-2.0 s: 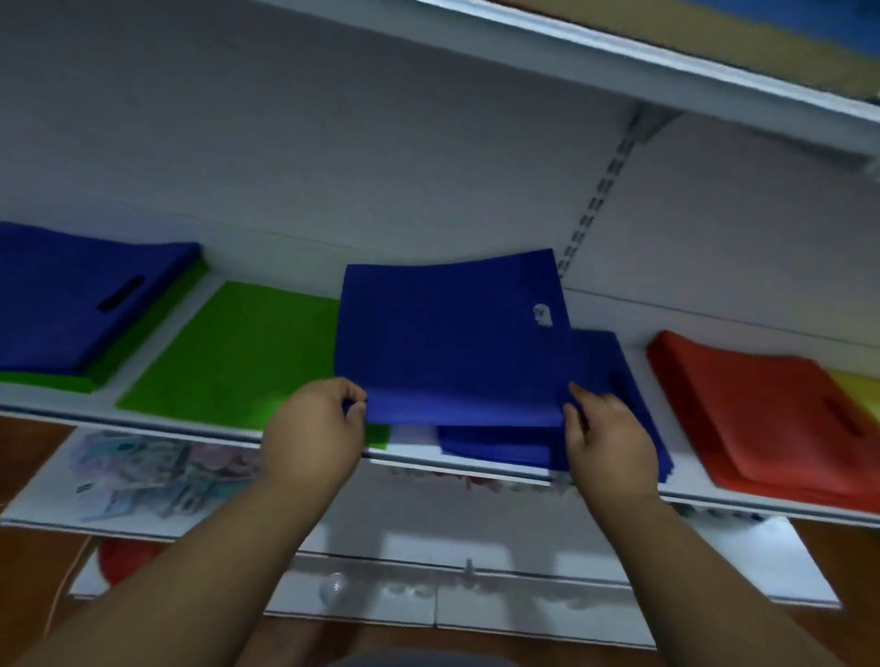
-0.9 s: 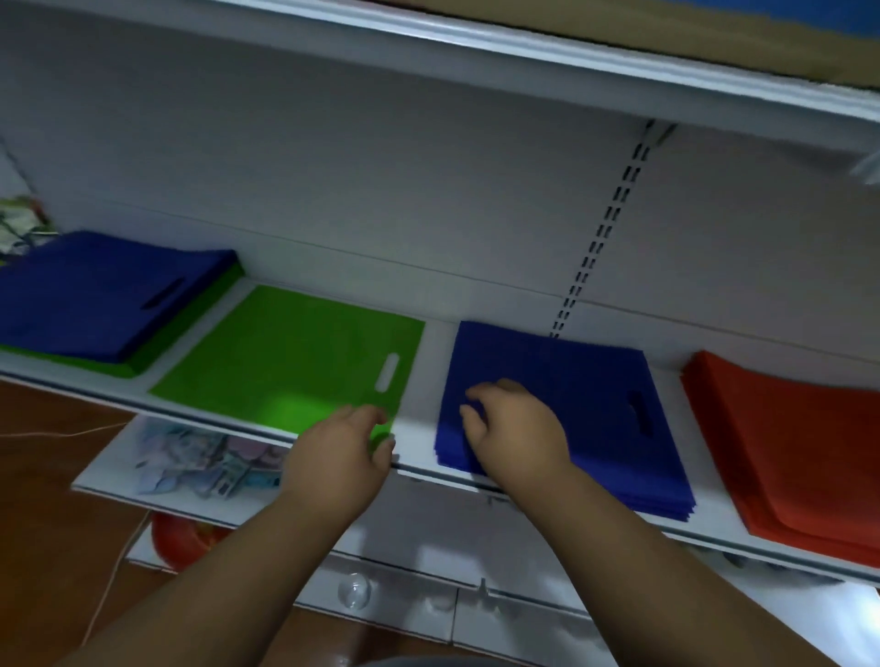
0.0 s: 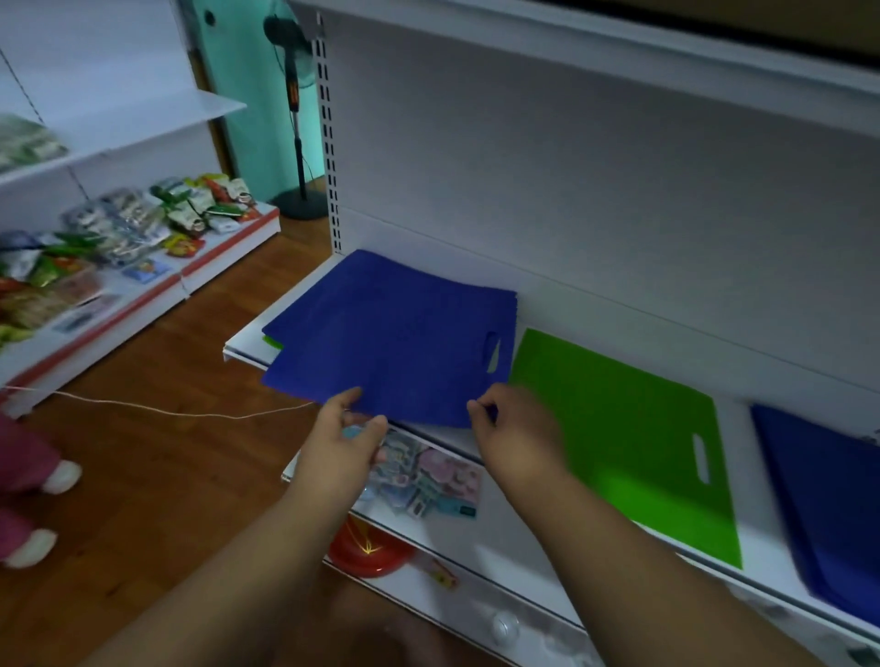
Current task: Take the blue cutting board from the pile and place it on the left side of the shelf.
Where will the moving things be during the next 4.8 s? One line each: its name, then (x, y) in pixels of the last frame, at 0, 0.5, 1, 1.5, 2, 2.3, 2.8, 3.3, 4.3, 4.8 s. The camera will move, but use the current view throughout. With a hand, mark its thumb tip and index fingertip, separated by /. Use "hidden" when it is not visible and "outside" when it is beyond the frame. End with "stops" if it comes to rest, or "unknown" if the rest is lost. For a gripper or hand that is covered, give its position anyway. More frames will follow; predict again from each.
blue flat bag with handle slot: (399, 351) (546, 367) (834, 487) (820, 508) (871, 521) (871, 521) (871, 521) (871, 521) hidden hidden
blue flat bag with handle slot: (323, 292) (323, 292) (323, 292) (323, 292) (323, 292) (323, 292) (401, 339) (587, 367) (775, 489) (850, 509)
left hand: (380, 413)/(363, 387) (463, 441)/(459, 431) (820, 567)/(817, 553) (849, 596)/(842, 579) (754, 540)/(721, 507) (505, 470)/(489, 445) (376, 424)/(365, 399) (524, 453)/(530, 445) (854, 604)/(843, 567) (705, 536)/(685, 486)
right hand: (474, 397)/(481, 416) (676, 464)/(682, 435) outside outside (830, 541)/(813, 504) (557, 450)/(558, 399) (455, 410)/(472, 408) (774, 503)/(783, 469) outside (802, 528)/(788, 493)

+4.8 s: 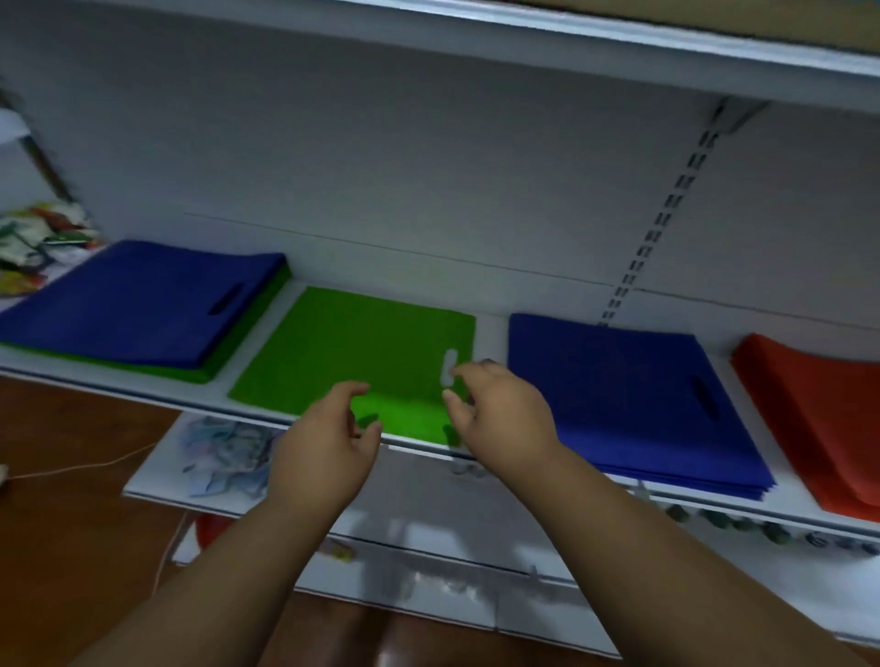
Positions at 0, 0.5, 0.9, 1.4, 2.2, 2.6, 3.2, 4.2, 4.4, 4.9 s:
blue flat bag with handle slot: (144, 303) (144, 303) (200, 333) (287, 342) (575, 374) (571, 384) (617, 388) (617, 388) (617, 388) hidden
blue flat bag with handle slot: hidden hidden hidden (171, 292) (171, 292) (171, 292) (171, 292) (288, 337) (373, 317) (561, 378)
left hand: (380, 420)/(365, 383) (66, 424)/(59, 384) outside (93, 435)/(108, 404) (518, 438)/(527, 414) (524, 447)/(520, 423) (219, 422)/(220, 386) (63, 408)/(67, 387) (193, 390)/(196, 362) (517, 435)/(521, 415)
right hand: (447, 391)/(450, 367) (145, 394)/(155, 331) (157, 368)/(178, 374) (309, 374)/(313, 336) (742, 447)/(731, 427) (716, 444)/(711, 435) (296, 381)/(302, 359) (286, 351)/(286, 321) (430, 372)/(434, 342) (760, 460)/(745, 444)

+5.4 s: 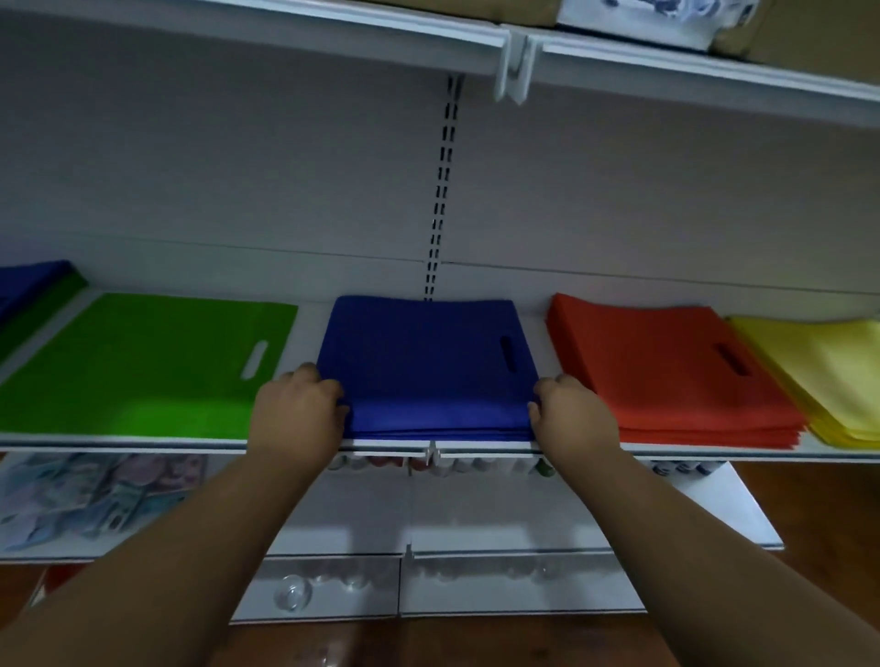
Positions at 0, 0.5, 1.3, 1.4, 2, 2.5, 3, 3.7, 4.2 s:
blue flat bag with handle slot: (429, 364) (490, 360) (490, 360) (490, 360) (490, 360) hidden hidden hidden hidden
blue flat bag with handle slot: (22, 285) (22, 285) (49, 334) (48, 338) (253, 332) (431, 338) (415, 363) (520, 361) (520, 361)
left hand: (331, 425)/(326, 417) (113, 462)/(118, 441) outside outside outside (307, 390)/(310, 378) (337, 403)/(340, 396) (65, 435)/(66, 403) outside
right hand: (541, 400)/(544, 403) (224, 392)/(238, 379) outside outside (200, 386)/(212, 358) (525, 395)/(524, 378) (536, 399)/(539, 408) (136, 386)/(158, 363) outside

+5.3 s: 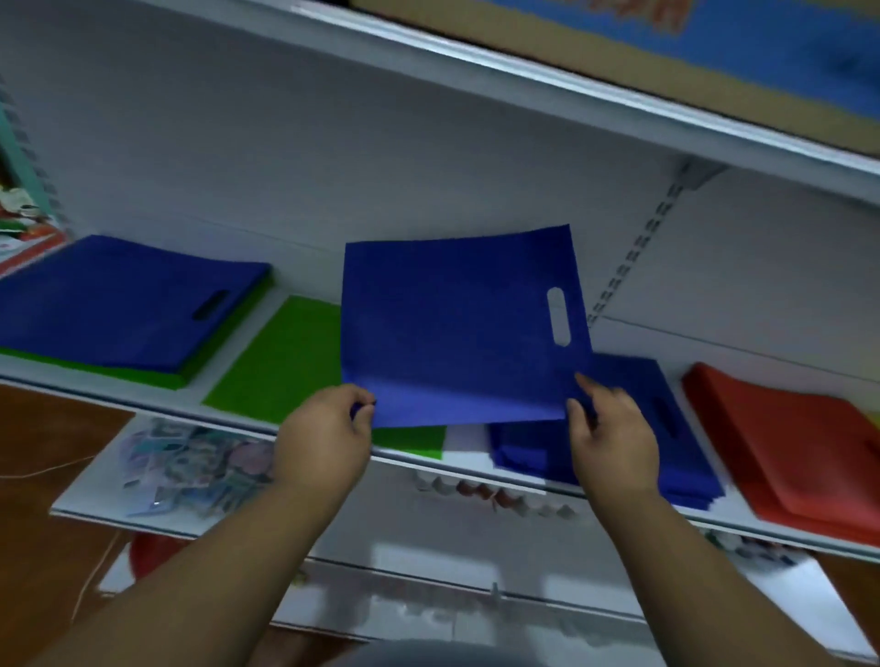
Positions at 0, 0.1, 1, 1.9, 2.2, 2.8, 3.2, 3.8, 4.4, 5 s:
blue flat bag with handle slot: (461, 330) (505, 352) (570, 414) (583, 412) (583, 412) (583, 412) hidden hidden hidden hidden
blue flat bag with handle slot: (124, 303) (124, 303) (124, 303) (124, 303) (168, 342) (410, 351) (567, 399) (559, 412) (610, 414) (610, 414)
left hand: (365, 409)/(370, 402) (438, 418)/(441, 413) (534, 465)/(529, 454) (127, 385)/(121, 357) (85, 374)/(76, 359) (285, 389)/(293, 380) (522, 429)/(523, 421) (536, 463)/(540, 452) (377, 429)/(371, 412) (84, 398)/(92, 371)
right hand: (574, 402)/(579, 373) (641, 422)/(644, 392) (671, 452)/(663, 442) (170, 382)/(189, 335) (204, 355)/(212, 367) (490, 395)/(516, 365) (706, 468)/(712, 445) (707, 467)/(713, 467) (446, 397)/(448, 374) (160, 371)/(184, 348)

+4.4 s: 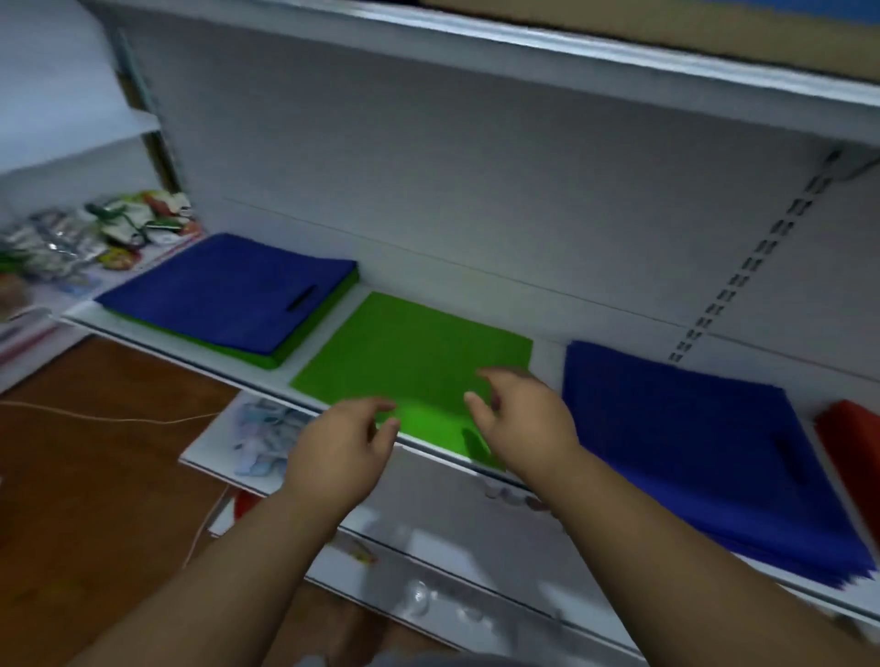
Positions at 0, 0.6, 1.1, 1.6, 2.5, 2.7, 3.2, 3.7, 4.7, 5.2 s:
blue flat bag with handle slot: (231, 292) (231, 292) (328, 345) (484, 323) (592, 416) (601, 419) (684, 443) (684, 443) (684, 443) hidden
blue flat bag with handle slot: hidden hidden (243, 285) (243, 285) (243, 285) (243, 285) (243, 285) (243, 285) (473, 314) (634, 407)
left hand: (394, 417)/(392, 400) (153, 363)/(163, 340) (113, 380)/(113, 369) (311, 382)/(318, 368) (571, 474)/(574, 472) (581, 474)/(572, 461) (388, 423)/(392, 410) (164, 352)/(171, 333) (325, 359)/(337, 349) (561, 445)/(567, 437)
right hand: (467, 393)/(474, 370) (216, 345)/(241, 326) (294, 350)/(293, 330) (519, 391)/(530, 367) (806, 522)/(802, 524) (797, 518)/(798, 518) (470, 396)/(477, 392) (226, 341)/(242, 308) (542, 395)/(553, 374) (796, 513)/(794, 487)

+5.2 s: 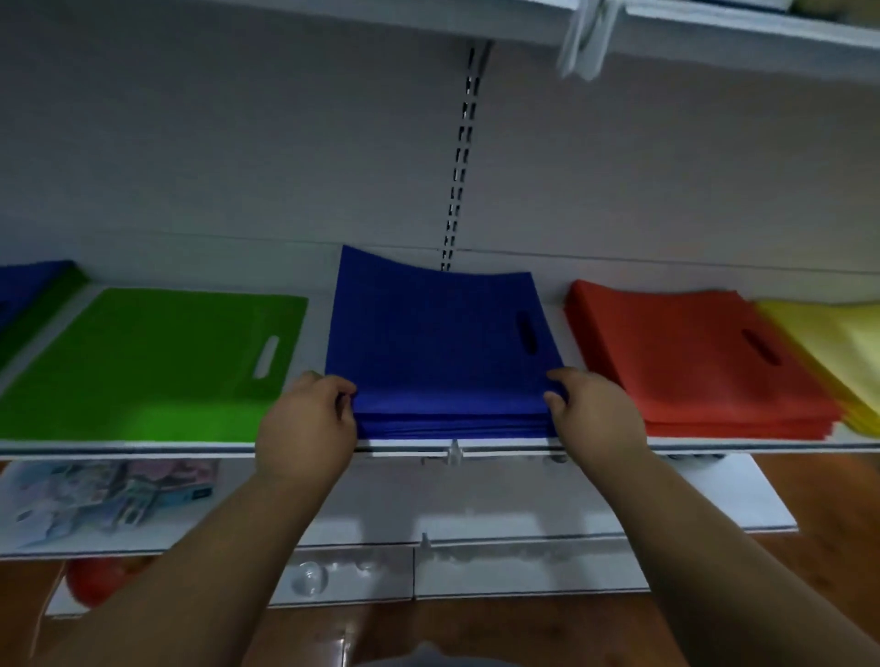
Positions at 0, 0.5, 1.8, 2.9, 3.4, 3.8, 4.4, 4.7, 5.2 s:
blue flat bag with handle slot: (440, 337) (453, 352) (180, 356) hidden hidden hidden hidden hidden hidden
blue flat bag with handle slot: (22, 289) (22, 289) (36, 360) (453, 331) (450, 358) (500, 356) stops
left hand: (341, 398)/(349, 388) (371, 401)/(358, 382) outside (340, 379)/(344, 371) (370, 413)/(354, 394) (253, 407)/(240, 384) outside outside outside
right hand: (550, 391)/(552, 369) (548, 385)/(552, 377) outside (542, 382)/(546, 359) (555, 390)/(559, 375) (356, 364)/(359, 328) outside outside (122, 352)/(123, 319)

